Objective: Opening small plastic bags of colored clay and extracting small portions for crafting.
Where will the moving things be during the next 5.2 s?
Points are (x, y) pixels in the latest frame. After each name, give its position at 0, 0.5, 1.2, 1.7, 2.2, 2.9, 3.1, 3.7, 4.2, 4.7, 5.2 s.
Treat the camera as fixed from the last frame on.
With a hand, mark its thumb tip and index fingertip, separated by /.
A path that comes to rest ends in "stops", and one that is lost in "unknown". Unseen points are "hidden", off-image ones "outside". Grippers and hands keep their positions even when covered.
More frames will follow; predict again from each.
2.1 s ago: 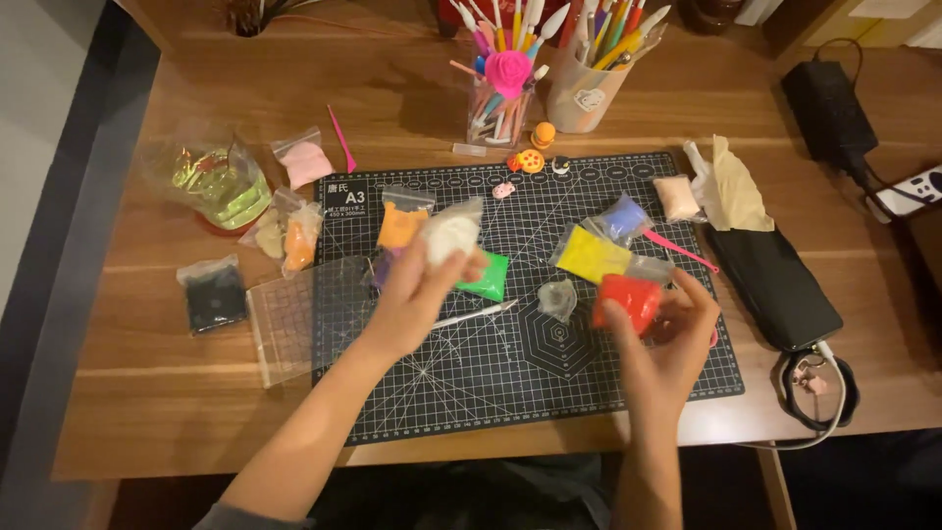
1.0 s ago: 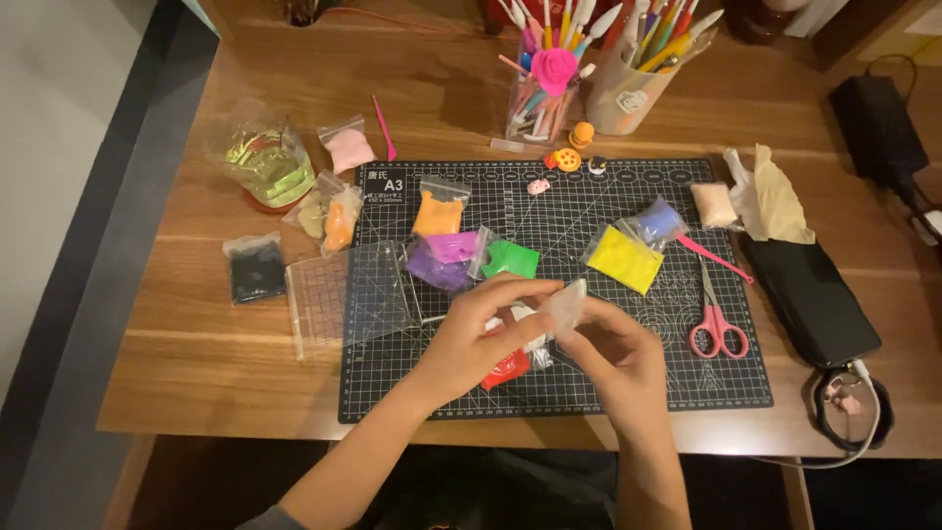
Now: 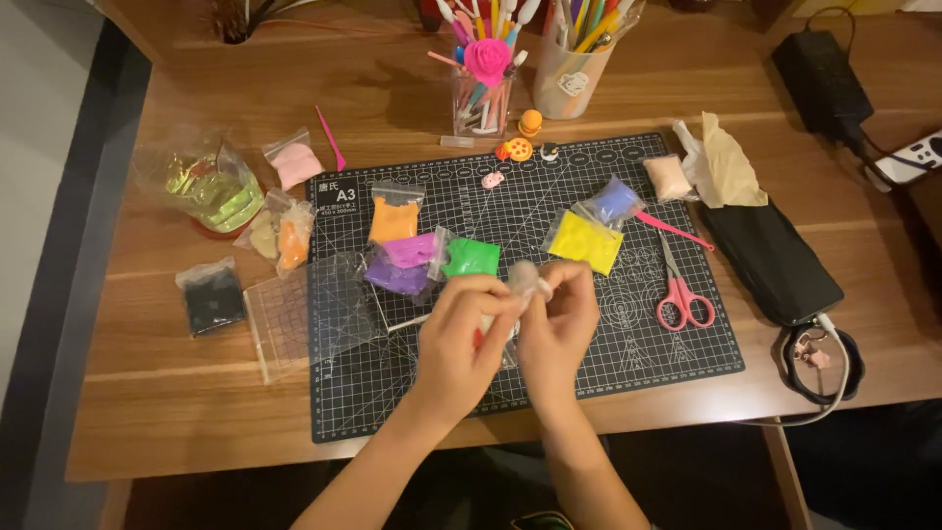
empty clear zip bag: (525, 283) (500, 265) (507, 304) (509, 306) (516, 307) (531, 339) (522, 341) (486, 325) (486, 315) (410, 347) (343, 310)
bag of green clay: (471, 259) (471, 259) (471, 259) (471, 259) (471, 259) (471, 259) (471, 259) (471, 259) (471, 259) (471, 259) (520, 248)
left hand: (513, 306)/(517, 310) (495, 282)/(502, 274) (504, 274)/(505, 275) (503, 295)/(492, 299) (500, 290)/(501, 287) (505, 344)/(494, 347) (505, 366)/(474, 358) (458, 326)/(462, 323) (450, 327)/(434, 298) (431, 364)/(428, 312) (338, 320)/(332, 249)
right hand: (529, 285)/(543, 296) (499, 282)/(513, 278) (501, 314)/(499, 298) (495, 318)/(509, 308) (548, 302)/(543, 294) (566, 318)/(562, 323) (559, 324)/(555, 320) (526, 306)/(522, 301) (536, 310)/(533, 306) (433, 302)/(424, 330) (427, 267)/(413, 240)

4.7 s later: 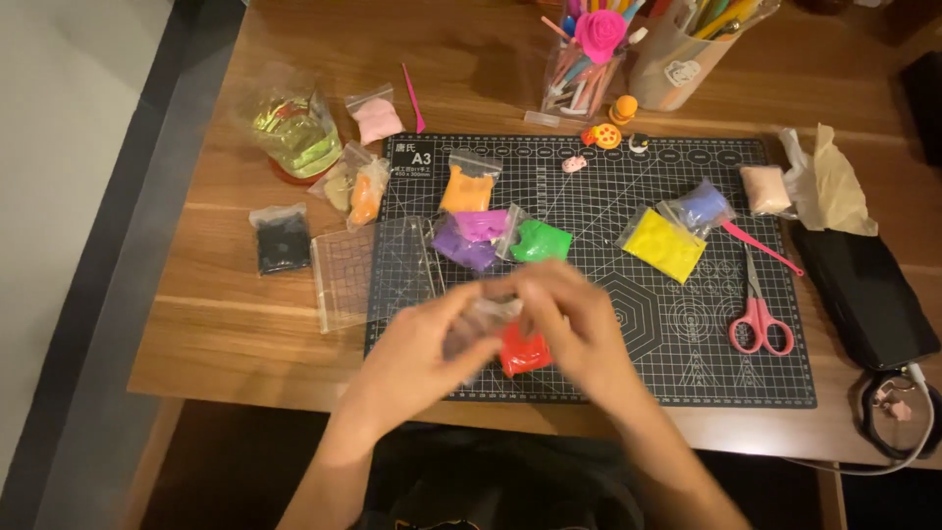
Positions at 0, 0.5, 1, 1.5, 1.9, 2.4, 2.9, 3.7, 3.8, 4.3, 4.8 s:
empty clear zip bag: (483, 324) (419, 276) (460, 247) (500, 220) (530, 200) (512, 187) (514, 182) (494, 158) (494, 159) (498, 156) (508, 165)
magenta clay piece: (481, 224) (480, 227) (536, 209) (553, 204) (562, 214) (550, 205) (554, 202) (531, 210) (530, 211) (540, 210) (559, 214)
clear plastic clay wrapper: (486, 224) (483, 227) (544, 203) (558, 198) (562, 210) (550, 205) (556, 199) (533, 209) (533, 210) (538, 212) (557, 220)
bag of green clay: (540, 243) (595, 241) stops
bag of dark purple clay: (464, 246) (461, 242) (448, 232) stops
left hand: (502, 345)/(501, 292) (412, 284)/(419, 211) (558, 232)/(550, 225) (542, 180)/(538, 237) (567, 199)/(580, 217) (540, 193)/(556, 221) (549, 191)/(564, 203) (526, 171)/(529, 182) (522, 172)/(525, 189) (522, 169)/(531, 174) (548, 188)/(546, 188)
right hand: (518, 282)/(499, 309) (498, 245)/(488, 216) (609, 203)/(591, 192) (606, 189)/(601, 155) (603, 184)/(601, 159) (568, 214)/(579, 197) (579, 208)/(596, 199) (555, 222)/(554, 209) (551, 222)/(546, 212) (563, 211)/(557, 209) (573, 203)/(568, 189)

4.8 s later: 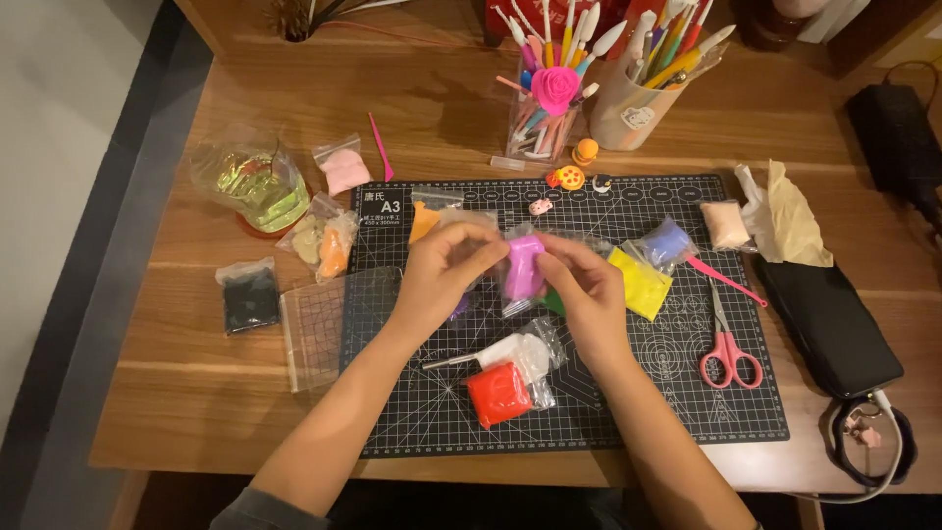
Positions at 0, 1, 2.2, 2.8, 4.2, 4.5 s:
empty clear zip bag: (468, 224) (472, 223) (472, 225) (465, 239) (486, 273) (498, 276)
magenta clay piece: (523, 266) (526, 257) (528, 258) (598, 239) (551, 308) (561, 292)
clear plastic clay wrapper: (521, 272) (521, 260) (520, 261) (510, 263) (509, 239) (509, 239)
left hand: (508, 246)/(508, 244) (514, 259)/(508, 226) (509, 255)/(500, 228) (507, 265)/(496, 235) (516, 282)/(524, 258) (504, 284)/(519, 256)
right hand: (535, 256)/(530, 242) (535, 259)/(540, 248) (543, 253)/(541, 246) (626, 227)/(615, 221) (514, 319)/(513, 272) (517, 289)/(514, 275)

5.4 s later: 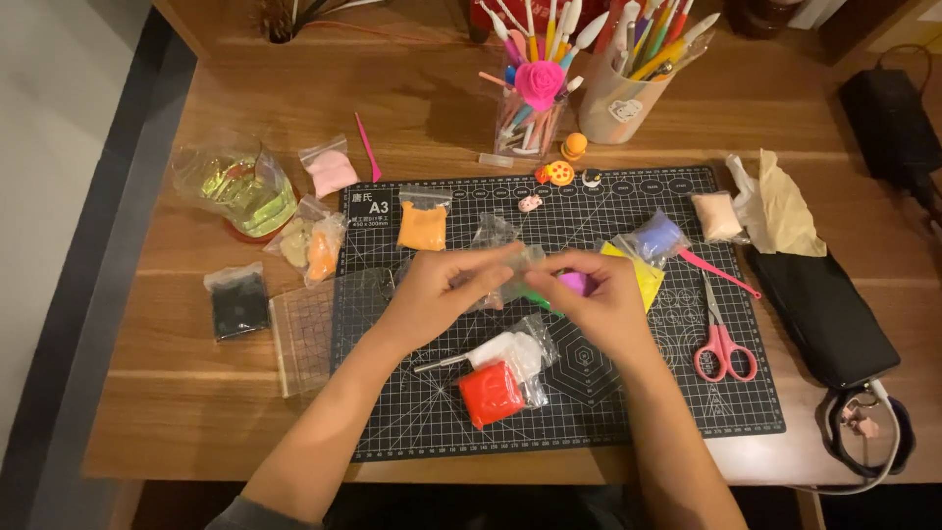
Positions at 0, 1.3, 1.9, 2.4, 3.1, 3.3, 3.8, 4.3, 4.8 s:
empty clear zip bag: (518, 269) (514, 279) (470, 255) (486, 261) (492, 290) (509, 281) (522, 279) (512, 255) (551, 229)
magenta clay piece: (573, 283) (555, 280) (519, 321) (525, 300) (525, 305) (532, 301) stops
left hand: (501, 277)/(515, 252) (512, 290)/(516, 256) (456, 251)/(454, 257) (479, 262)/(473, 259) (501, 276)/(486, 283) (511, 280)/(505, 272) (517, 305)/(494, 296) (493, 262)/(486, 259) (529, 296)/(522, 288)
right hand: (529, 286)/(527, 274) (523, 281)/(527, 261) (476, 316)/(472, 282) (493, 287)/(500, 280) (501, 275)/(499, 267) (536, 255)/(526, 250) (532, 256)/(547, 252) (518, 273)/(524, 241) (554, 256)/(571, 240)

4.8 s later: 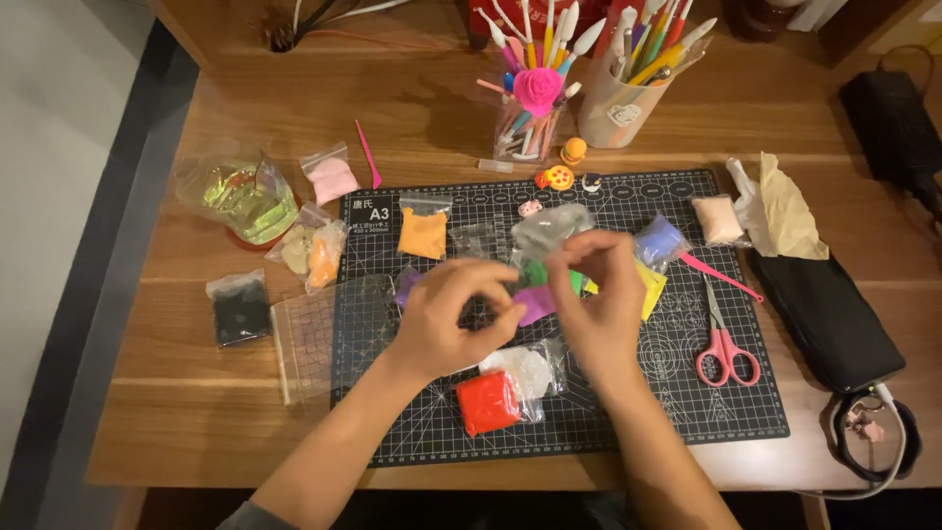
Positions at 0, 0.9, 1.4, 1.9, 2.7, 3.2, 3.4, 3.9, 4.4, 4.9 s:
empty clear zip bag: (551, 233) (500, 238) (473, 232) (505, 259) (522, 255) (522, 251) (525, 249) (534, 251) (526, 258) (508, 256)
left hand: (528, 300)/(521, 292) (477, 243)/(469, 233) (443, 222)/(443, 214) (478, 243)/(488, 231) (485, 251)/(499, 232) (500, 258)/(479, 247) (497, 258)/(472, 245) (484, 254)/(468, 250) (498, 260)/(473, 245) (489, 250)/(496, 229)
right hand: (553, 259)/(570, 243) (509, 268)/(523, 244) (548, 266)/(568, 262) (505, 290)/(517, 267) (553, 254)/(544, 257) (565, 240)/(558, 256) (578, 233)/(567, 249) (593, 235)/(570, 247) (577, 245)/(543, 261) (539, 287)/(522, 257)

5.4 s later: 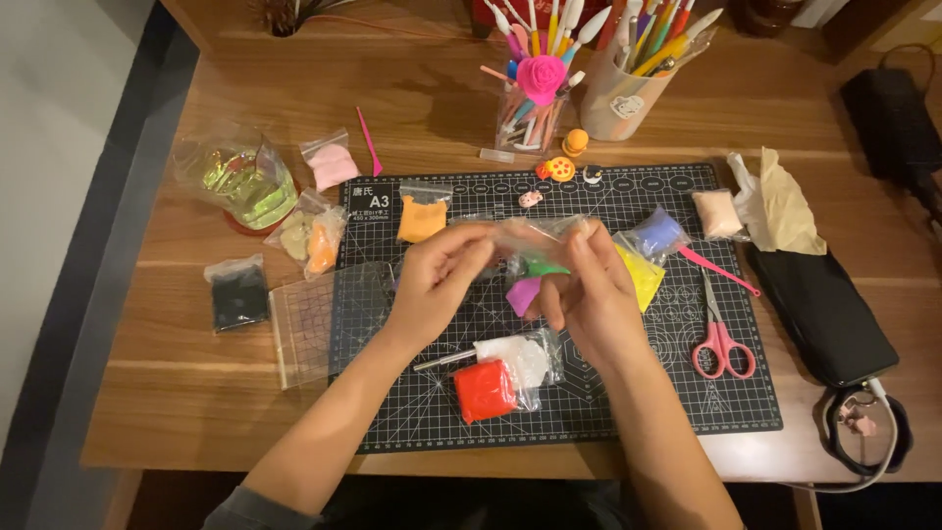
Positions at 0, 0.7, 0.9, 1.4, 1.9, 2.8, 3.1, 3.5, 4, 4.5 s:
empty clear zip bag: (530, 240) (518, 245) (520, 239) (499, 260) (502, 291) (507, 289) (515, 290) (488, 298) (494, 298) (507, 320)
left hand: (496, 243)/(506, 229) (485, 224)/(508, 231) (487, 238)/(493, 198) (518, 288)/(521, 210) (492, 309)/(525, 285) (507, 322)/(516, 336) (500, 310)/(541, 299) (480, 305)/(522, 322) (485, 297)/(532, 319) (525, 298)/(543, 318)
right hand: (581, 235)/(569, 244) (562, 242)/(543, 231) (560, 240)/(545, 220) (514, 266)/(516, 241) (508, 306)/(502, 295) (507, 291)/(512, 298) (529, 268)/(526, 281) (517, 309)/(520, 283) (528, 307)/(529, 298) (552, 280)/(530, 291)

